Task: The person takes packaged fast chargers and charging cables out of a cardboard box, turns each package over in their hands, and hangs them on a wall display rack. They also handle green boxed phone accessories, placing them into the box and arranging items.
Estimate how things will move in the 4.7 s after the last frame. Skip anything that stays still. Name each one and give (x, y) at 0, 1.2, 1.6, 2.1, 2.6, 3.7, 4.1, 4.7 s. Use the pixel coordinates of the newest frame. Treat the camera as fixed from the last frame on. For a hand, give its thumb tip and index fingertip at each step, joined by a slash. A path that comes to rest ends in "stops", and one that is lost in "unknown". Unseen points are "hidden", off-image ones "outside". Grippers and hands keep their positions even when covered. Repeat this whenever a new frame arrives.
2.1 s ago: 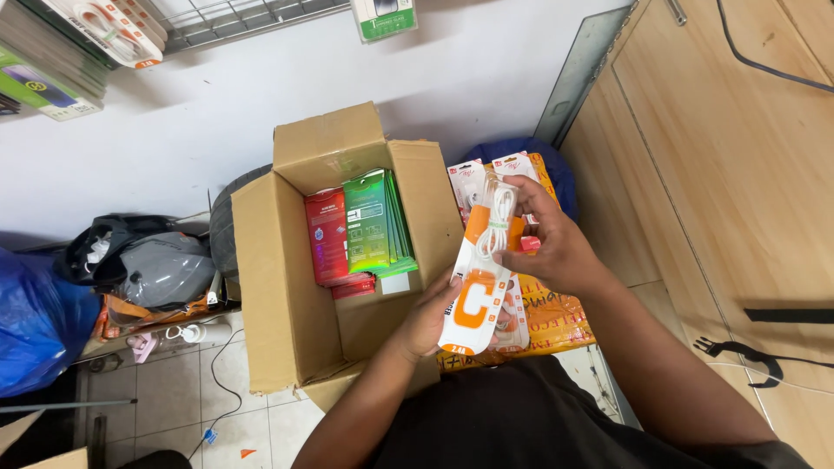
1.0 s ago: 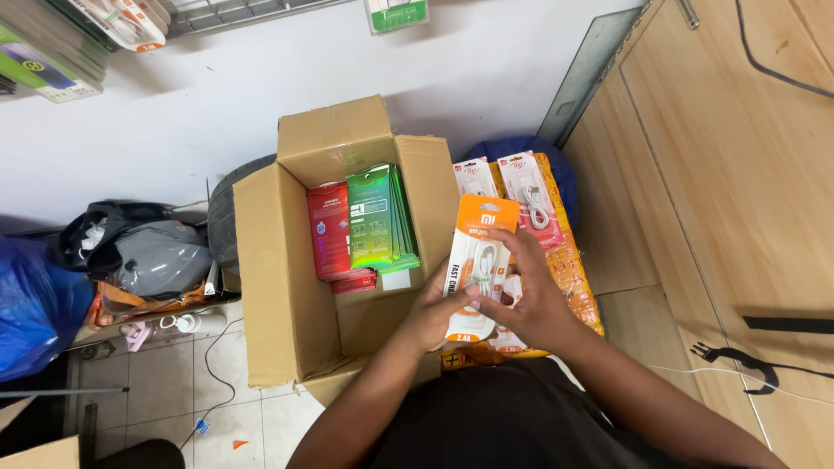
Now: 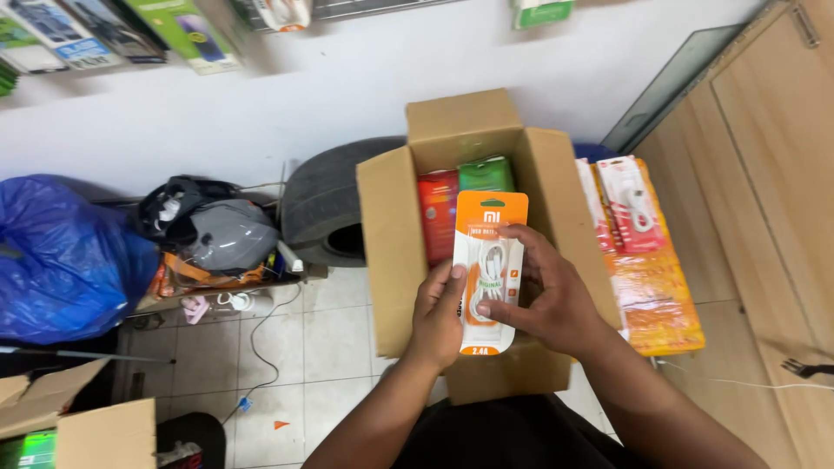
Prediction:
orange Mi cable package: (487, 274) (293, 168) (257, 78) (278, 16) outside stops
orange Mi cable package card: (626, 316) (626, 316) (626, 316) (626, 316) (626, 316) (626, 316) (626, 316) (651, 323)
clear blister with white cable: (622, 306) (622, 306) (622, 306) (622, 306) (622, 306) (622, 306) (622, 306) (648, 308)
left hand: (456, 268)/(481, 259) (242, 174)/(229, 139) (190, 67)/(143, 8) (234, 17)/outside (289, 70)/(251, 12) (562, 332)/(567, 291) (602, 343)/(595, 324) (671, 307)/(661, 299)
right hand: (482, 311)/(497, 231) (242, 191)/(275, 86) (206, 88)/outside (242, 30)/outside (290, 78)/(280, 23) (559, 337)/(563, 312) (633, 293)/(675, 288) (633, 327)/(660, 290)

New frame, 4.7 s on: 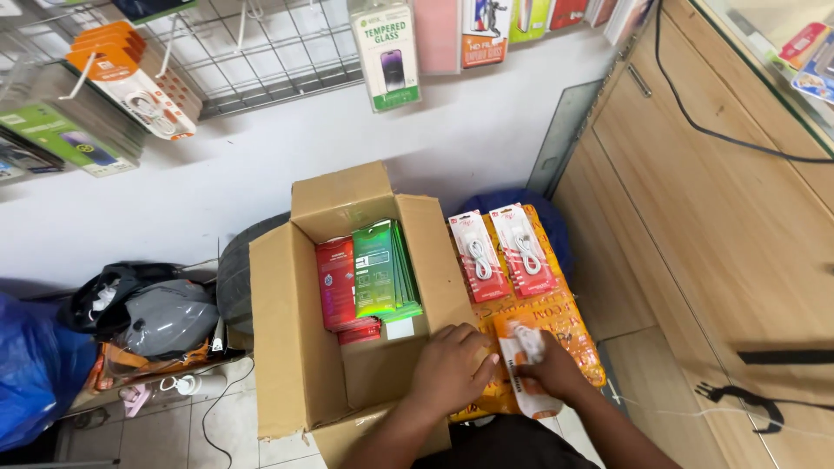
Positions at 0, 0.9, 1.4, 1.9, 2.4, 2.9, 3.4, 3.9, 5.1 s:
orange Mi cable package card: (526, 365) (468, 307) (476, 310) (475, 312) (478, 311) (474, 307) (486, 309) (464, 341) (150, 369)
clear blister with white cable: (526, 349) (541, 295) (554, 280) (527, 230) (504, 257) (484, 297) (487, 313) (466, 352) (159, 379)
left hand: (495, 356)/(487, 348) (469, 327)/(468, 292) (473, 332)/(474, 290) (446, 304)/(493, 307) (447, 303)/(491, 304) (441, 303)/(488, 304) (453, 313)/(478, 308) (462, 366)/(462, 342) (151, 395)/(133, 356)
right hand: (516, 370)/(541, 329) (534, 290)/(521, 276) (567, 284)/(539, 259) (525, 246)/(526, 218) (503, 271)/(510, 218) (475, 327)/(483, 269) (485, 337)/(508, 277) (469, 372)/(477, 322) (164, 399)/(148, 352)

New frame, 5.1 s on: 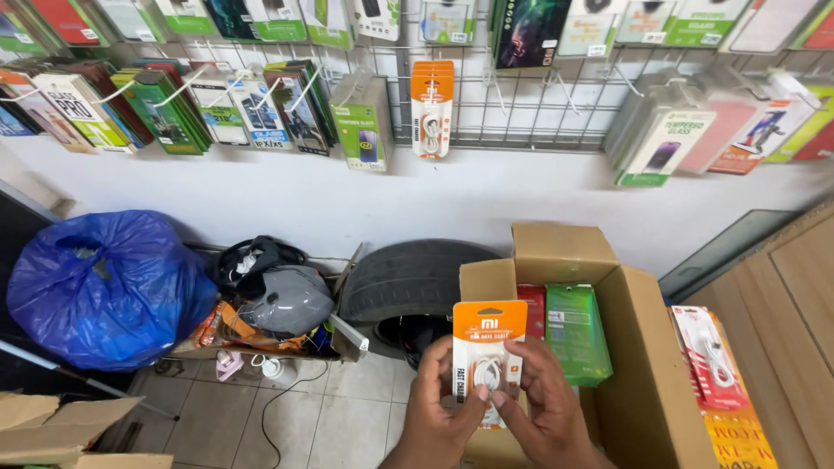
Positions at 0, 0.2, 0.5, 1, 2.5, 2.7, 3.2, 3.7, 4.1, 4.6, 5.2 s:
orange Mi cable package card: (489, 362) (466, 319) (440, 230) (441, 158) (441, 128) stops
clear blister with white cable: (487, 374) (465, 331) (439, 239) (440, 167) (442, 135) stops
red and white cable package card: (709, 358) (709, 358) (709, 358) (709, 358) (709, 358) (709, 358) (720, 352) (743, 382) (689, 399) (708, 406) (706, 426)
clear blister with white cable: (714, 361) (714, 361) (714, 361) (714, 361) (714, 361) (714, 361) (726, 360) (756, 392) (709, 410) (729, 406) (822, 376)
left hand: (486, 388)/(469, 343) (456, 339)/(424, 285) (424, 232)/(416, 189) (424, 156)/(420, 123) outside/(713, 465) outside outside/(736, 459) (801, 444)/(763, 406) (694, 403)/(709, 417) (752, 433)/(740, 396) (715, 410)/(744, 419)
right hand: (496, 396)/(509, 347) (467, 344)/(481, 296) (434, 241)/(447, 201) (432, 163)/(448, 132) outside (741, 449)/(755, 438) (717, 384)/(749, 372) (770, 432)/(814, 417) (759, 455)/(760, 424) (750, 424)/(767, 408) outside

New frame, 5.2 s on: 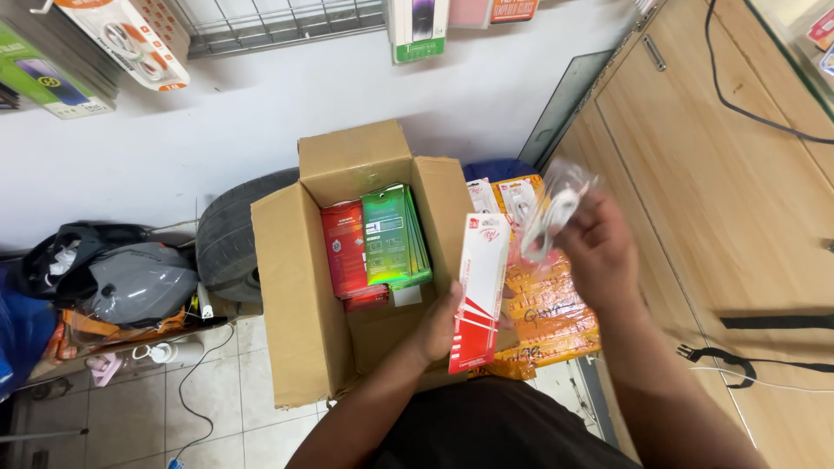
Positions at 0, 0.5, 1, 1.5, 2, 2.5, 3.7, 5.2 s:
red and white cable package card: (478, 293) (476, 284) (471, 282) (460, 274) (462, 276) (467, 276) (265, 274) (205, 21)
clear blister with white cable: (553, 215) (557, 150) (490, 198) (464, 272) (467, 280) (472, 280) (263, 280) (202, 17)
left hand: (456, 283)/(499, 278) (437, 268)/(501, 274) (435, 266)/(497, 276) (422, 260)/(482, 262) (467, 289)/(470, 265) (472, 292)/(466, 268) (233, 321)/(192, 260) (238, 95)/(181, 69)
right hand: (556, 228)/(562, 199) (580, 152)/(646, 88) (504, 207)/(513, 150) (468, 294)/(469, 241) (505, 258)/(503, 241) (479, 294)/(487, 260) (266, 312)/(277, 263) (242, 143)/(236, 84)

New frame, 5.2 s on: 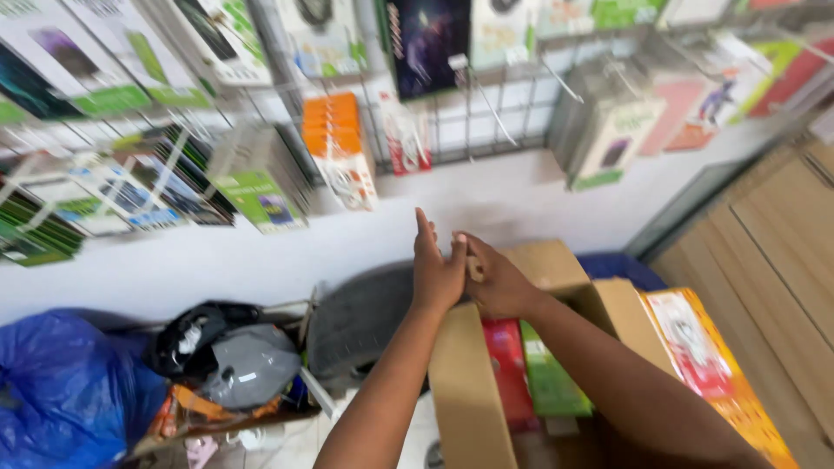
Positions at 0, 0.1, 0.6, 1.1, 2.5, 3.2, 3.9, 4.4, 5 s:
red and white cable package card: (688, 343) (688, 343) (688, 343) (672, 368) (676, 389) (682, 399) (733, 408) outside (607, 449)
clear blister with white cable: (691, 340) (691, 340) (691, 340) (675, 368) (677, 379) (685, 389) (747, 400) outside outside
left hand: (462, 240)/(413, 213) (504, 297)/(460, 262) outside/(701, 462) outside outside outside outside outside outside/(636, 446)
right hand: (459, 284)/(463, 230) (499, 330)/(493, 290) (707, 434)/(713, 426) (694, 418)/(727, 407) (692, 428)/(713, 414) (698, 435)/(745, 413) (780, 448)/(779, 439) outside outside

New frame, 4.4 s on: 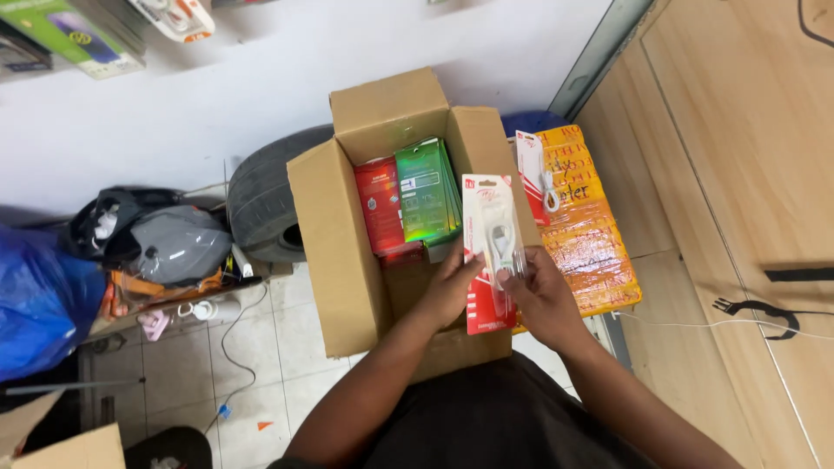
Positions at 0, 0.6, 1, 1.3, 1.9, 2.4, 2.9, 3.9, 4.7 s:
red and white cable package card: (491, 253) (476, 227) (461, 193) (466, 195) (502, 231) (513, 238) (515, 236) (514, 251) (479, 263)
clear blister with white cable: (502, 248) (504, 234) (511, 218) (523, 208) (522, 129) (550, 108) (562, 106) (540, 151) (486, 268)
left hand: (484, 258)/(485, 227) (475, 234)/(476, 210) (483, 214)/(475, 193) (505, 227)/(479, 199) (467, 214)/(525, 213) (473, 217)/(535, 215) (477, 220)/(537, 219) (474, 224)/(543, 234) (455, 258)/(488, 237)
right hand: (505, 275)/(509, 260) (495, 258)/(511, 251) (541, 199)/(520, 182) (545, 207)/(512, 197) (531, 140)/(520, 131) (557, 127)/(564, 68) (568, 121)/(586, 81) (548, 163)/(564, 85) (487, 300)/(484, 229)

